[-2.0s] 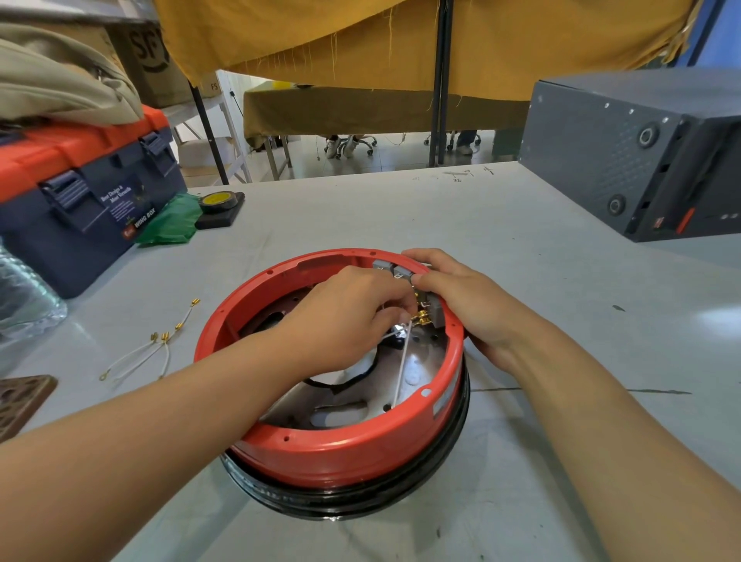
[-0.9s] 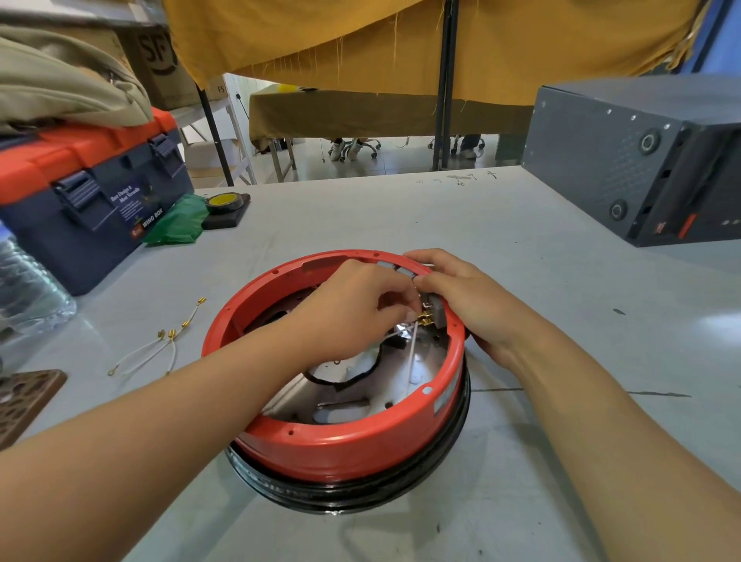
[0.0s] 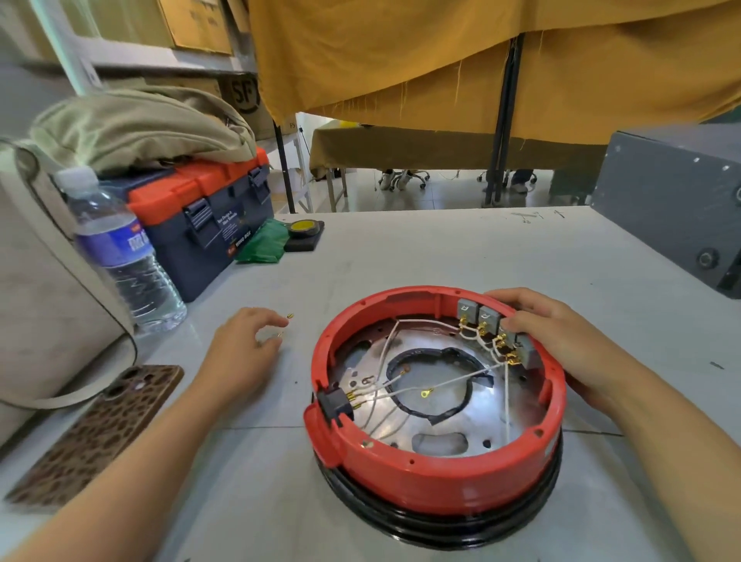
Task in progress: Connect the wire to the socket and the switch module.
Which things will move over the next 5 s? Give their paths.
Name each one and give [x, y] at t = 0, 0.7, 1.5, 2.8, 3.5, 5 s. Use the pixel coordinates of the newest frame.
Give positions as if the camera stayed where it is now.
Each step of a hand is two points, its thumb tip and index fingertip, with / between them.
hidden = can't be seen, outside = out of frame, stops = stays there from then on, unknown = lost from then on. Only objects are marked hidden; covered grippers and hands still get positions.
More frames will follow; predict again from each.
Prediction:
red round cooker base with black rim: [438, 400] [443, 401] [441, 402] [438, 414] [413, 415] [413, 415]
white wire with brass terminals: hidden [266, 358] [274, 351] [291, 329] [426, 328] [480, 347]
left hand: [273, 336]/[287, 321] [284, 347]/[293, 345] [284, 342]/[285, 350] [305, 317]/[317, 307] [440, 315]/[447, 315] [479, 336]/[482, 343]
right hand: [500, 324]/[474, 304] [498, 324]/[473, 305] [496, 325]/[471, 305] [494, 320]/[475, 303] [485, 319]/[462, 293] [487, 314]/[471, 298]

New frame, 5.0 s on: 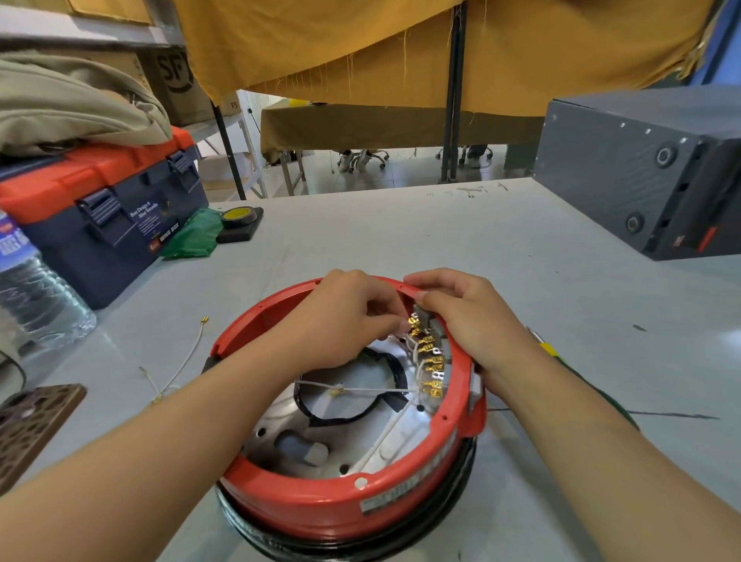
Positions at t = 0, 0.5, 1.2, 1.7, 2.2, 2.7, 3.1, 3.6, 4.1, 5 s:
red round cooker base with black rim: [344, 411] [344, 410] [344, 411] [343, 410] [344, 410] [344, 410] [344, 409] [346, 410] [347, 401] [370, 382]
white wire with brass terminals: [395, 336] [394, 335] [395, 336] [400, 336] [399, 334] [399, 335] [401, 335] [389, 334] [387, 319] [387, 319]
left hand: [408, 321]/[410, 329] [406, 319]/[405, 328] [408, 316]/[406, 328] [410, 312]/[410, 320] [400, 314]/[411, 324] [398, 314]/[409, 322] [402, 312]/[410, 320] [402, 314]/[411, 311] [258, 296]/[268, 294] [196, 383]/[200, 384]

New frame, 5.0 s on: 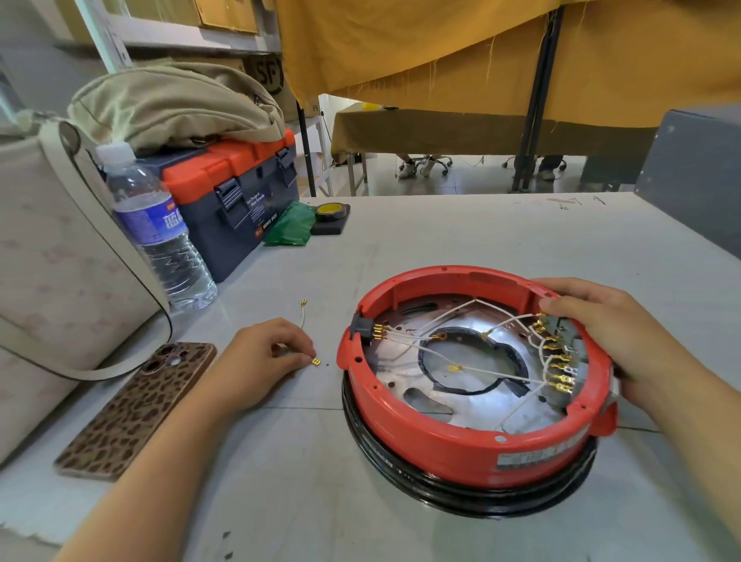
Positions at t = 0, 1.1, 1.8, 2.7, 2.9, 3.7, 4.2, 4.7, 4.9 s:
red round cooker base with black rim: [475, 380] [457, 361] [451, 364] stops
white wire with brass terminals: [295, 355] [329, 321] [493, 328] [509, 336] [509, 337] [519, 344] [521, 348] [523, 340] [522, 341]
left hand: [308, 357]/[315, 359] [355, 284]/[366, 280] [495, 302]/[503, 305] [522, 311]/[530, 317] [517, 309]/[527, 315] [524, 311]/[524, 319] [518, 307]/[535, 316] [516, 312]/[528, 318] [514, 312]/[526, 317]
right hand: [536, 309]/[520, 291] [533, 301]/[524, 286] [542, 301]/[525, 292] [532, 292]/[531, 284] [533, 288]/[527, 278] [535, 286]/[528, 277] [534, 285]/[527, 275] [536, 283]/[527, 274] [540, 283]/[527, 272]

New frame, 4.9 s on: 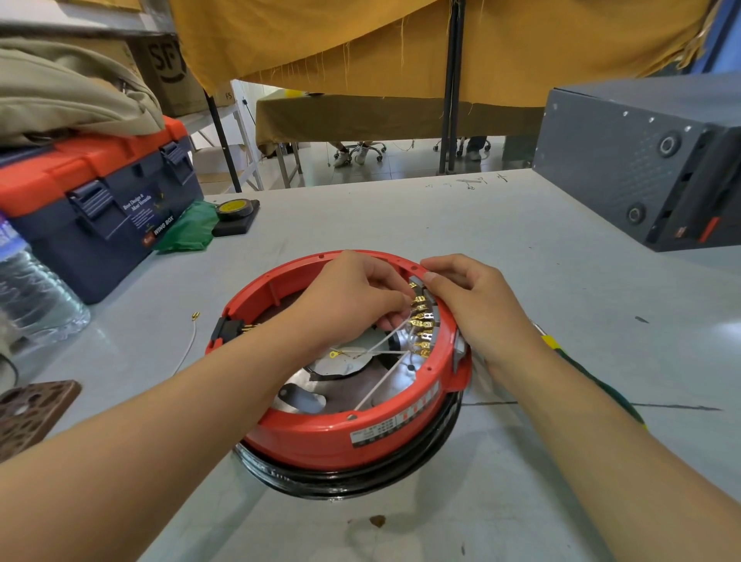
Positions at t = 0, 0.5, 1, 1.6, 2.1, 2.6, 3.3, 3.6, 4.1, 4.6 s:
white wire with brass terminals: [388, 336] [391, 335] [391, 335] [386, 341] [406, 329] [404, 332] [404, 335] [384, 339] [386, 342] [393, 344]
left hand: [401, 301]/[411, 305] [403, 296]/[416, 302] [405, 295]/[416, 299] [420, 315]/[418, 313] [420, 320]/[424, 306] [419, 320]/[422, 311] [417, 324]/[417, 317] [420, 319]/[420, 319] stops
right hand: [424, 269]/[414, 258] [428, 273]/[414, 264] [428, 274]/[412, 265] [424, 275]/[414, 260] [427, 275]/[415, 260] [432, 276]/[413, 262] [437, 276]/[413, 262] stops

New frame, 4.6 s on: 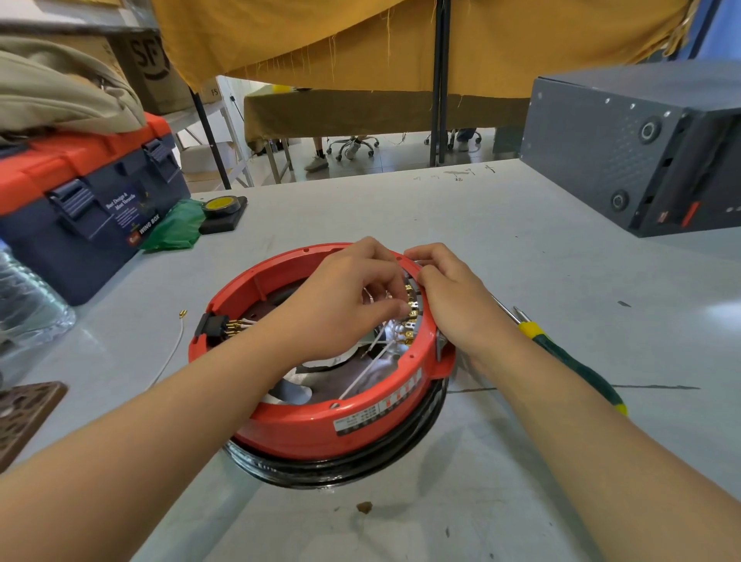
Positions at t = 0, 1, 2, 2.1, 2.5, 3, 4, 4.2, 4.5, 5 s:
long white wire with brass terminals: [174, 349] [174, 349] [174, 349] [174, 349] [174, 349] [174, 349] [160, 340] [158, 339] [155, 337] [181, 326]
left hand: [408, 307]/[403, 310] [389, 280]/[391, 292] [394, 282]/[392, 300] [394, 281]/[391, 300] [400, 282]/[394, 294] [402, 302]/[402, 310] [330, 263]/[335, 264] [211, 286]/[220, 285] [175, 330]/[174, 323] [180, 317]/[189, 316]
right hand: [423, 262]/[399, 248] [420, 265]/[397, 252] [421, 263]/[398, 253] [421, 264]/[397, 255] [419, 265]/[398, 253] [418, 264]/[396, 252] [396, 272]/[390, 254] [403, 277]/[391, 255] stops

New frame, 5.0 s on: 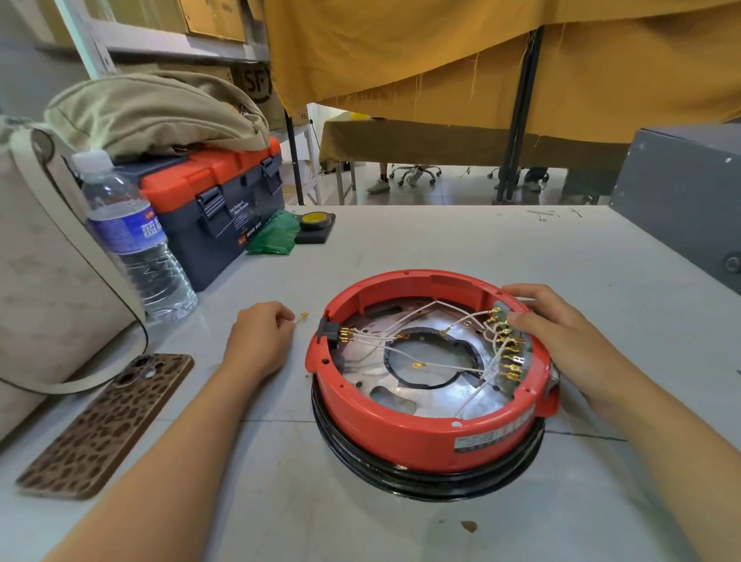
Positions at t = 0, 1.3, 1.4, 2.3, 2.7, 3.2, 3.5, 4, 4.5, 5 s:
red round cooker base with black rim: [430, 374] [415, 372] stops
long white wire with brass terminals: [289, 324] [431, 302] [447, 310] [497, 353] [498, 359] stops
left hand: [285, 316]/[290, 316] [444, 306]/[451, 306] [460, 316]/[470, 317] [491, 331]/[508, 330] [495, 336]/[502, 340] [489, 335]/[497, 341] [491, 335]/[502, 341] [493, 334]/[500, 340] [492, 338]/[494, 340] [491, 342]/[500, 345]

